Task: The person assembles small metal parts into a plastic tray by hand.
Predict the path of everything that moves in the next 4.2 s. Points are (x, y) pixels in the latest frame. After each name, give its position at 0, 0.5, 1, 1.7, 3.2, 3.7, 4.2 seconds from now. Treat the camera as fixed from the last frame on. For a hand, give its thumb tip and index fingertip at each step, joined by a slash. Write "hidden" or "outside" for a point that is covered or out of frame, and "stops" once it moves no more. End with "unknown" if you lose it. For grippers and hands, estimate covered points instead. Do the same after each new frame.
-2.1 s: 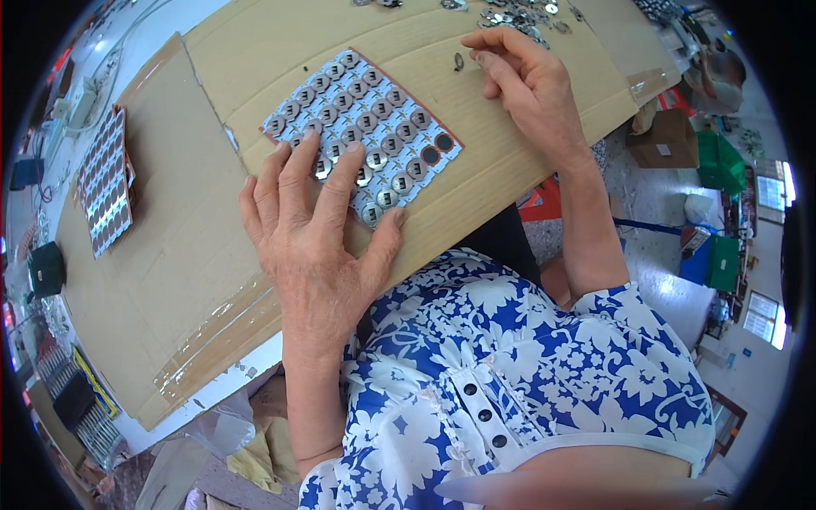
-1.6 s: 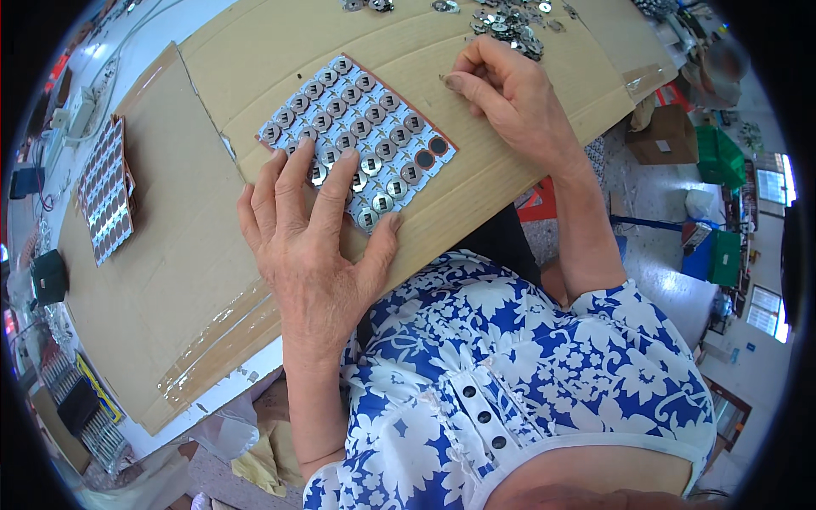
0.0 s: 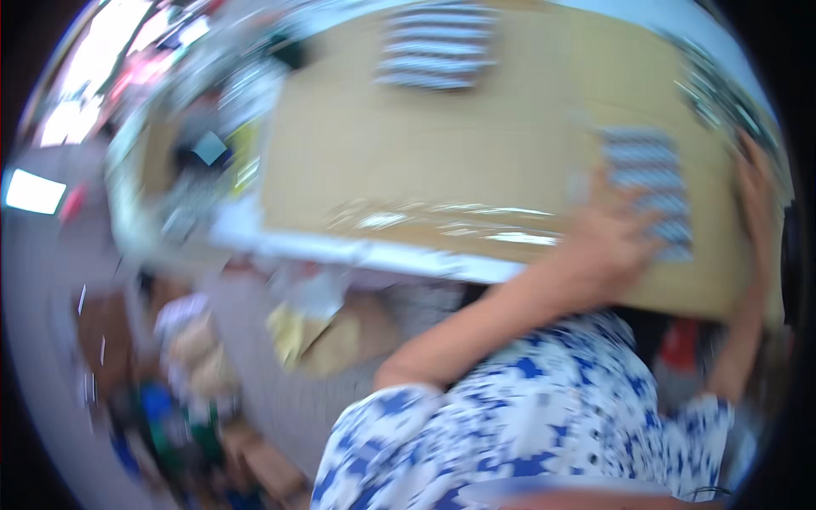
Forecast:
blue tray with round slots: (436, 46) (436, 46) (436, 46) (436, 46) (436, 46) (436, 46) (417, 32)
small metal disc: hidden hidden hidden (690, 256) (670, 242) hidden hidden
left hand: (638, 268)/(659, 246) (648, 251)/(656, 237) (619, 250)/(644, 230) (621, 253)/(647, 234) (625, 254)/(659, 235) (620, 244)/(650, 207) (428, 89)/(406, 66)
right hand: (744, 163)/(744, 140) (720, 191)/(715, 178) (703, 239)/(701, 213) (688, 265)/(696, 255) (676, 250)/(683, 247) (672, 253)/(681, 237) (664, 262)/(679, 236)

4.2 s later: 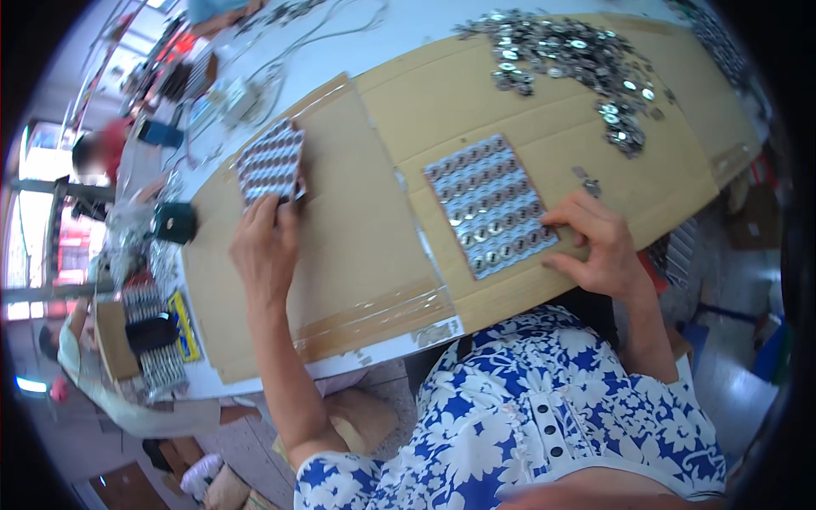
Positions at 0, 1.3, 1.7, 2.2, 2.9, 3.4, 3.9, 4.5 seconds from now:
blue tray with round slots: (491, 207) (446, 143) (421, 155) (408, 168) stops
blue tray with round slots: (270, 166) (533, 228) (528, 227) (539, 220) (536, 208) stops
small metal disc: hidden hidden hidden (576, 156) (517, 177) (493, 178) (495, 178) (491, 172)
left hand: (297, 213)/(274, 199) (570, 306)/(574, 220) (483, 208)/(457, 136) (522, 293)/(529, 218) (540, 290)/(528, 222) (542, 291)/(531, 221) (540, 292)/(530, 229) (533, 284)/(522, 213)
right hand: (552, 251)/(553, 222) (597, 151)/(600, 141) (577, 140)/(586, 135) (575, 152)/(565, 149) (523, 180)/(505, 168) (509, 176)/(474, 142) (508, 189)/(505, 172) (596, 164)/(593, 148)

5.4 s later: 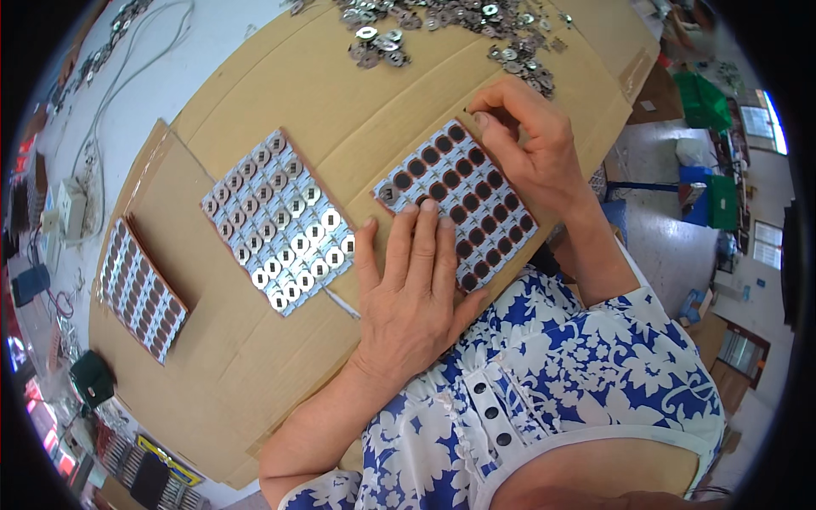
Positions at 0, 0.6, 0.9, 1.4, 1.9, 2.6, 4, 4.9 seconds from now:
small metal disc: (473, 116) (398, 186) (407, 188) stops
small metal disc: hidden hidden hidden hidden (478, 97) (433, 167) (415, 175) (415, 175)
small metal disc: hidden hidden hidden hidden hidden hidden (463, 136) (496, 128)
right hand: (477, 122)/(475, 114) (418, 183)/(409, 173) (419, 182)/(415, 175) (489, 128)/(484, 112) (484, 94)/(474, 80) (444, 164)/(437, 155) (468, 150)/(461, 141) (507, 131)/(501, 121)

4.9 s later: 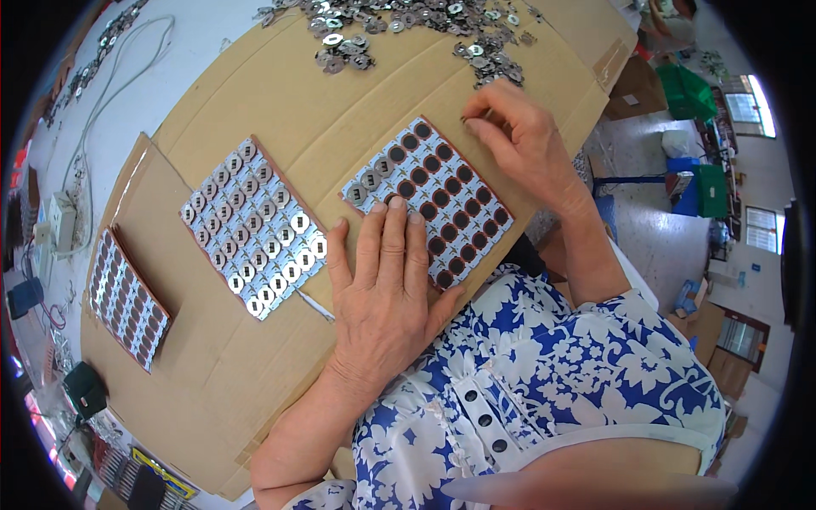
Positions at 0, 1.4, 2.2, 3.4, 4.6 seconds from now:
small metal disc: (465, 121) (394, 161) stops
small metal disc: hidden hidden (475, 91) (404, 149) (407, 149)
right hand: (477, 124)/(471, 114) (393, 98)/(387, 81) (477, 93)/(471, 73) (412, 149)/(407, 139) (427, 119)/(416, 115)

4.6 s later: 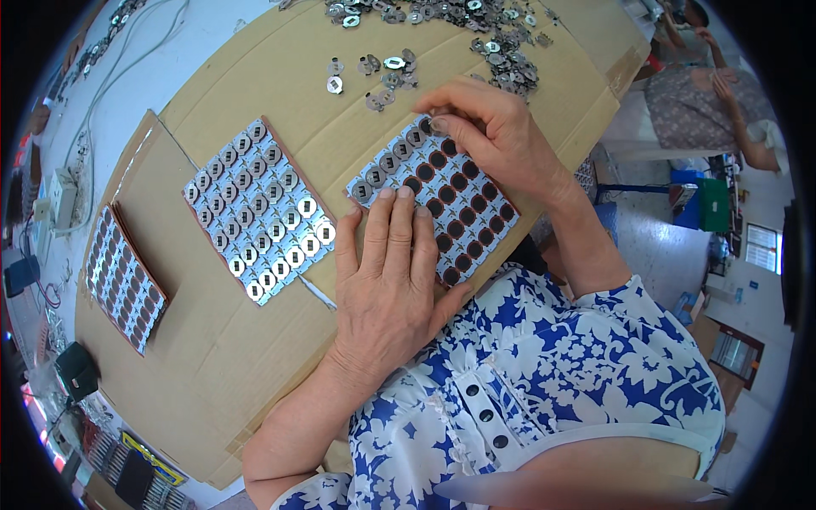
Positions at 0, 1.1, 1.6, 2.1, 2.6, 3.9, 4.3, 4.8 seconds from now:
small metal disc: hidden (454, 85) (453, 86) (463, 111) (420, 205) (390, 212) (387, 206) (387, 206)
left hand: (461, 289)/(421, 214) (456, 288)/(417, 215) (456, 288)/(419, 214) (453, 289)/(431, 232) (444, 296)/(441, 248) (450, 300)/(445, 255) (450, 286)/(444, 247) (449, 287)/(445, 247)
right hand: (436, 111)/(425, 107) (430, 138)/(429, 124) (461, 93)/(461, 79) (473, 118)/(461, 95) (436, 192)/(413, 185) (406, 206)/(399, 200) (482, 90)/(474, 77) (473, 101)/(464, 89)

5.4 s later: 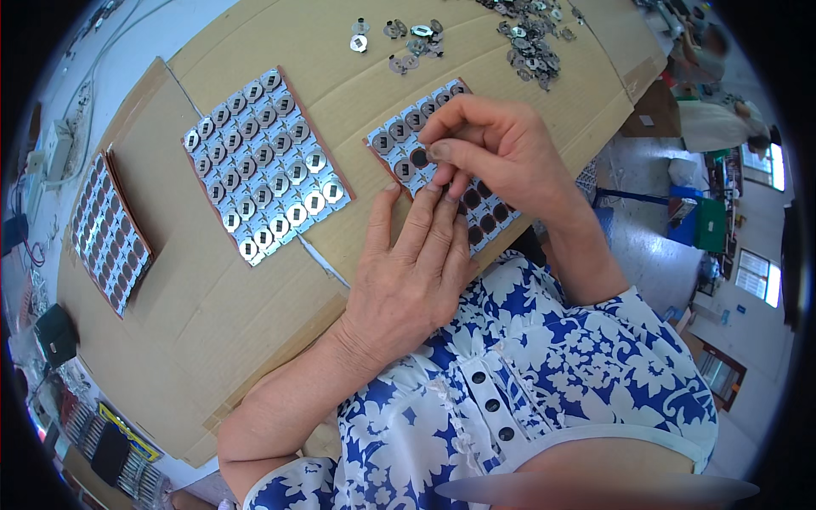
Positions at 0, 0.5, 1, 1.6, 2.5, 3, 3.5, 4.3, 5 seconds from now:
small metal disc: (433, 152) (419, 159) stops
small metal disc: hidden hidden hidden (435, 51) (444, 144) (434, 150) stops
small metal disc: hidden hidden hidden hidden hidden hidden hidden (468, 130) (451, 137)
right hand: (439, 140)/(432, 136) (428, 154)/(426, 146) (428, 164)/(431, 160) (444, 53)/(434, 43) (451, 146)/(446, 137) (441, 151)/(435, 143) (439, 141)/(438, 130) (468, 130)/(451, 109) (460, 139)/(455, 115)

